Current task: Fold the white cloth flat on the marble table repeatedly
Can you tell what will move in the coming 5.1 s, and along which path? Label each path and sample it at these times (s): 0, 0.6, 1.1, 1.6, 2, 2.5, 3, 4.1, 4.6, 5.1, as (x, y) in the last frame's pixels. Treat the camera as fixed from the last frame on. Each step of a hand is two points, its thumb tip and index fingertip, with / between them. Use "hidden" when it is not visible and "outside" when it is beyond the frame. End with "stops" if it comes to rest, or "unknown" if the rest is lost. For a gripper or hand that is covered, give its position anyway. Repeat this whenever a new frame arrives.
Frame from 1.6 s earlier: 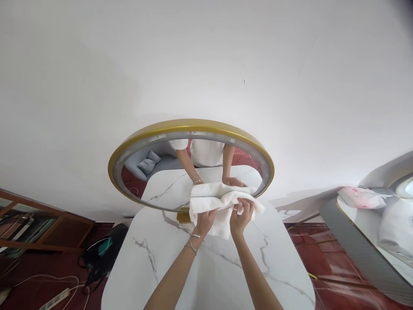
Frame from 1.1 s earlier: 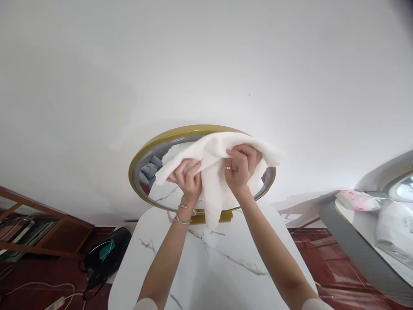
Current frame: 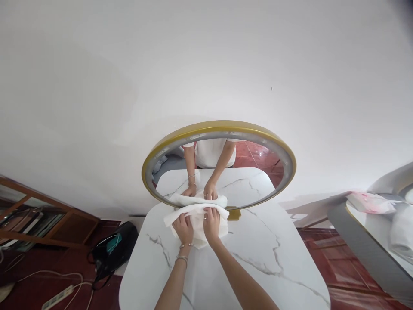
white cloth: (197, 222) (181, 188) (209, 179) (218, 207) (228, 215) (244, 239) (297, 291) (271, 245) (269, 238) (277, 259)
left hand: (187, 216)/(188, 213) (167, 190)/(165, 189) (197, 179)/(194, 174) (228, 198)/(232, 188) (234, 204)/(237, 202) (250, 235)/(255, 237) (252, 231)/(248, 232) (256, 217)/(254, 205) (258, 212)/(254, 202) (283, 288)/(283, 265)
right hand: (209, 216)/(204, 212) (194, 185)/(187, 182) (230, 175)/(223, 172) (227, 198)/(223, 193) (223, 212)/(223, 202) (252, 247)/(259, 228) (339, 288)/(327, 267) (268, 217)/(267, 206) (267, 210)/(265, 201) (275, 239)/(277, 225)

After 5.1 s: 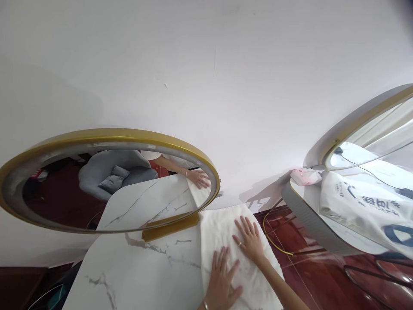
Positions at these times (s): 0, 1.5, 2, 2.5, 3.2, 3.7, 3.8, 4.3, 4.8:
white cloth: (236, 256) (239, 267) (211, 268) (196, 281) (192, 276) (156, 297) (159, 295) (186, 284) (149, 306)
left hand: (241, 286)/(239, 261) outside/(230, 274) (203, 302)/(197, 268) (175, 255)/(175, 248) (194, 298)/(187, 272) outside/(151, 297) outside/(152, 296) outside/(178, 285) outside
right hand: (235, 235)/(235, 220) (248, 284)/(251, 261) (212, 259)/(212, 242) (198, 250)/(199, 233) unknown

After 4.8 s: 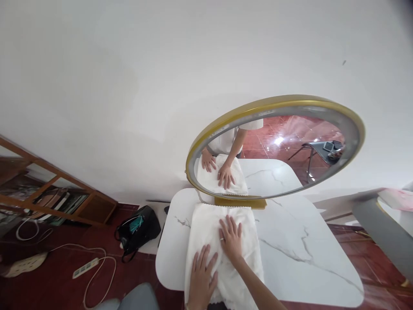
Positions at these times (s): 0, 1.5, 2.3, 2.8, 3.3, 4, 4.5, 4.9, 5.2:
white cloth: (223, 254) (187, 233) (195, 220) (196, 238) (203, 255) (208, 245) (201, 179) (203, 177) (206, 176)
left hand: (211, 270)/(218, 254) (174, 246)/(171, 231) (187, 220)/(183, 209) (190, 248)/(185, 233) (188, 266)/(183, 258) (183, 223)/(182, 222) unknown
right hand: (223, 231)/(220, 219) (179, 225)/(177, 213) (194, 210)/(192, 202) (200, 265)/(197, 239) (216, 282)/(210, 260) (227, 231)/(219, 224) (221, 185)/(211, 177) (214, 180)/(204, 179) (210, 180)/(199, 173)

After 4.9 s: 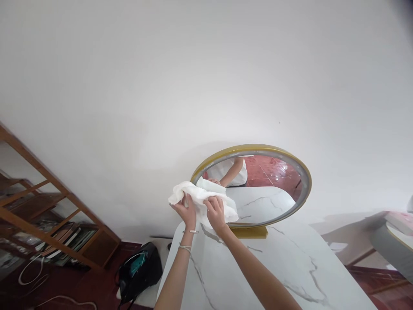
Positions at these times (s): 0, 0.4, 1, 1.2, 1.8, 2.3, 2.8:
white cloth: (203, 201) (206, 201) (211, 173) (210, 173) (258, 159) (249, 161) (280, 168)
left hand: (187, 195)/(177, 194) (191, 195)/(186, 188) (205, 170)/(195, 157) (208, 171)/(199, 159) (276, 161)/(277, 147) (256, 160)/(255, 152) (299, 169)/(304, 163)
right hand: (212, 204)/(204, 203) (209, 205)/(200, 199) (215, 170)/(207, 161) (216, 171)/(207, 164) (294, 165)/(290, 149) (261, 163)/(268, 149) (302, 171)/(319, 159)

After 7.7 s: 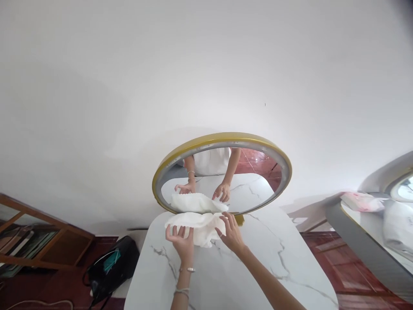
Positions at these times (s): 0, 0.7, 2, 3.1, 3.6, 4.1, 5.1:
white cloth: (199, 227) (228, 241) (266, 277) (264, 272) (262, 267) (259, 265) (260, 275)
left hand: (192, 226)/(171, 223) (214, 238)/(220, 234) (238, 234)/(243, 234) (231, 227)/(237, 228) (235, 262)/(241, 256) (237, 285)/(226, 266) (233, 273)/(234, 258)
right hand: (216, 226)/(216, 218) (242, 246)/(234, 243) (295, 253)/(281, 249) (280, 239)/(282, 241) (272, 229)/(270, 228) (279, 258)/(275, 253) (296, 290)/(295, 278)

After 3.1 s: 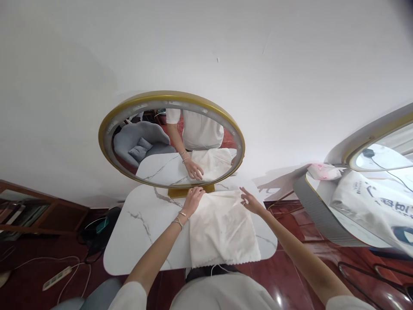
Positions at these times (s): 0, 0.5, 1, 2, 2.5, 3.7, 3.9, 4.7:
white cloth: (223, 228) (223, 225) (220, 224) (219, 230) (228, 237) (240, 209) (240, 205) (244, 237)
left hand: (199, 196)/(205, 196) (199, 222)/(205, 218) (200, 238)/(193, 225) (196, 230)/(199, 219) (219, 226)/(217, 210) (230, 191)/(228, 182) (229, 186)/(225, 182) (241, 249)/(243, 230)
right hand: (243, 204)/(243, 206) (237, 197)/(237, 196) (236, 218)/(235, 214) (245, 240)/(248, 232) (232, 212)/(233, 202) (238, 190)/(238, 181) (236, 185)/(235, 177) (247, 220)/(246, 208)

